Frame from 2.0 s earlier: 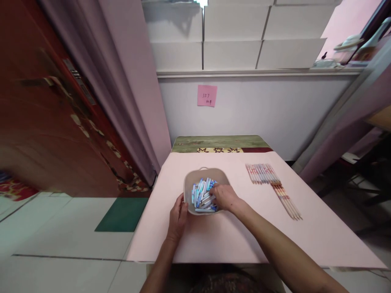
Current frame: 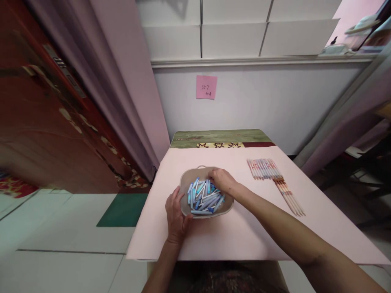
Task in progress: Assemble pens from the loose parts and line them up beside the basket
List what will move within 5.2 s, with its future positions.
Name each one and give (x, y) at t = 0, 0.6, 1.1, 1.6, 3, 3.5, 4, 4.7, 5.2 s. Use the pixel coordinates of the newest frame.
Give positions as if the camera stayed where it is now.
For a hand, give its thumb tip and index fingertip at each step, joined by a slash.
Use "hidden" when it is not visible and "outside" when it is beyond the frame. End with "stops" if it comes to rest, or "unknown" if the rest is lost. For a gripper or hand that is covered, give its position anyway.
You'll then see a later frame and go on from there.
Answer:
beige plastic basket: (206, 192) (206, 192) (218, 195) stops
turquoise pen top section: hidden hidden (211, 191) (184, 201) (201, 181) (199, 177) (196, 177) (199, 178) (197, 181)
thin white pen refill: hidden hidden hidden hidden hidden hidden (222, 176) (220, 191) (226, 178)
left hand: (191, 213)/(185, 193) (189, 213)/(186, 194) (212, 197)/(204, 187) (189, 196)/(189, 199) (206, 180)/(205, 181) (201, 177)/(202, 176) (197, 176)/(200, 174) (201, 178)/(202, 176) (201, 179)/(201, 178)
right hand: (213, 179)/(211, 181) (212, 184)/(210, 181) (221, 191)/(219, 189) (232, 188)/(234, 184) (227, 185)/(225, 187) (226, 194)/(226, 195) (228, 180)/(222, 178) (226, 190)/(221, 190) (223, 180)/(226, 183)

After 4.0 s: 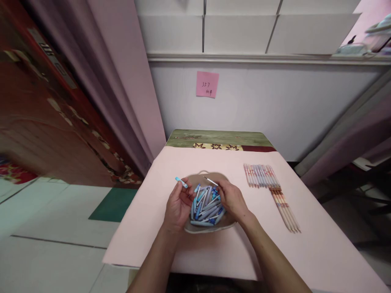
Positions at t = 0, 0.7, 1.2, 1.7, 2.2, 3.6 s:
turquoise pen top section: (181, 182) (184, 184) (182, 188) (182, 186) (176, 194) (181, 196)
thin white pen refill: (213, 182) (210, 198) (216, 185) (211, 199) hidden hidden
left hand: (183, 182)/(186, 180) (186, 184)/(188, 182) (186, 186)/(187, 184) (186, 188)/(186, 182) (179, 193)/(180, 194) (183, 195)/(186, 195)
right hand: (218, 188)/(213, 184) (215, 198)/(211, 196) (212, 187)/(216, 190) (213, 200)/(213, 197) (216, 193)/(214, 195) (210, 192)/(210, 189)

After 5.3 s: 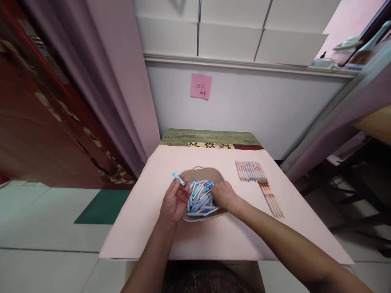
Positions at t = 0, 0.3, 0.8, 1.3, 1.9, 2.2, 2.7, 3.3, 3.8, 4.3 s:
turquoise pen top section: (178, 179) (176, 175) (175, 181) (181, 184) (183, 173) (186, 167) (176, 167) (174, 169) stops
left hand: (181, 180)/(183, 177) (178, 177)/(181, 174) (178, 182)/(180, 179) (182, 185)/(185, 183) (189, 174)/(188, 173) (191, 169)/(189, 167) (178, 167)/(180, 166) (178, 171)/(178, 167) (177, 172)/(178, 168) (174, 171)/(176, 167)
right hand: (215, 196)/(214, 197) (220, 192)/(217, 193) (205, 206)/(201, 202) (210, 185)/(210, 185) (213, 176)/(213, 177) (213, 174)/(213, 177) (215, 187)/(216, 190) (197, 190)/(196, 194) (193, 192)/(191, 194) (190, 195)/(189, 196)

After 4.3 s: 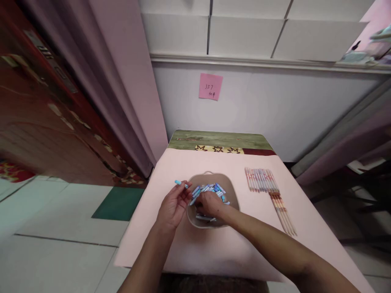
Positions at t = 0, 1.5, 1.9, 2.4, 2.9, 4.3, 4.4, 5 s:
turquoise pen top section: (181, 184) (205, 190) (203, 195) (183, 182) (183, 187) (196, 190) (192, 190) (187, 187)
left hand: (184, 186)/(186, 183) (213, 193)/(209, 191) (210, 194)/(208, 193) (184, 183)/(186, 180) (186, 188)/(187, 186) (197, 193)/(201, 190) (194, 192)/(198, 188) (188, 189)/(191, 187)
right hand: (199, 207)/(198, 207) (218, 196)/(217, 198) (211, 197)/(215, 195) (230, 192)/(229, 193) (210, 205)/(209, 208) (209, 205)/(209, 207) (211, 208)/(210, 209) (212, 203)/(210, 206)

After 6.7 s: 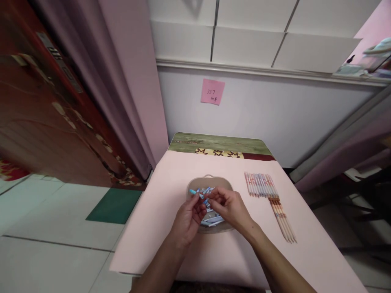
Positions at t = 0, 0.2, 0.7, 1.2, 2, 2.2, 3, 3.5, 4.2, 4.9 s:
turquoise pen top section: (195, 193) (196, 195) (198, 199) (188, 194) (188, 195) (190, 196) (199, 199) (185, 192) (183, 194) (191, 198)
left hand: (199, 195)/(201, 195) (201, 197)/(201, 196) (202, 197)/(203, 199) (188, 193)/(190, 196) (191, 196)/(194, 197) (192, 197)/(193, 199) (201, 197)/(202, 200) (187, 191)/(188, 195) (185, 192)/(186, 195) (194, 195)/(195, 198)
right hand: (211, 201)/(209, 201) (211, 200)/(211, 203) (207, 201)/(207, 204) (222, 195)/(221, 197) (211, 212)/(212, 211) (213, 212)/(213, 210) (210, 200)/(207, 198) (218, 207)/(217, 209) (214, 208)/(214, 209) (221, 191)/(218, 189)

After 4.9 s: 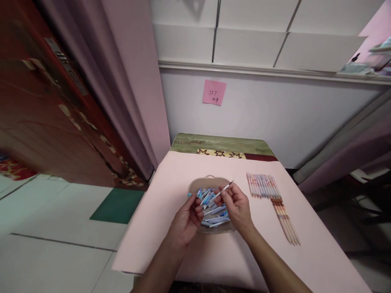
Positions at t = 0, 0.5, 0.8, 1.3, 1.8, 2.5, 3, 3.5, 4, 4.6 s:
turquoise pen top section: (193, 198) (196, 197) (196, 199) (168, 192) (167, 193) (187, 199) (176, 195) stops
thin white pen refill: (220, 193) (220, 196) (212, 203) (184, 190) (183, 190) (207, 207) (195, 199) (193, 197) (192, 196) (196, 195)
pale blue pen barrel: hidden hidden hidden hidden hidden hidden hidden hidden (216, 195) (227, 198)
left hand: (196, 195)/(197, 198) (199, 197)/(203, 198) (198, 199)/(201, 197) (171, 192)/(171, 190) (170, 192)/(171, 189) (193, 200)/(194, 200) (182, 196)/(183, 195) (179, 196)/(178, 195) (178, 196)/(177, 195) (181, 195)/(181, 193)
right hand: (223, 191)/(220, 190) (221, 199)/(218, 194) (214, 206)/(209, 201) (218, 194)/(216, 189) (232, 195)/(230, 196) (220, 199)/(217, 200) (223, 196)/(221, 195) (221, 199)/(220, 200) (218, 197)/(218, 185) (228, 201)/(235, 198)

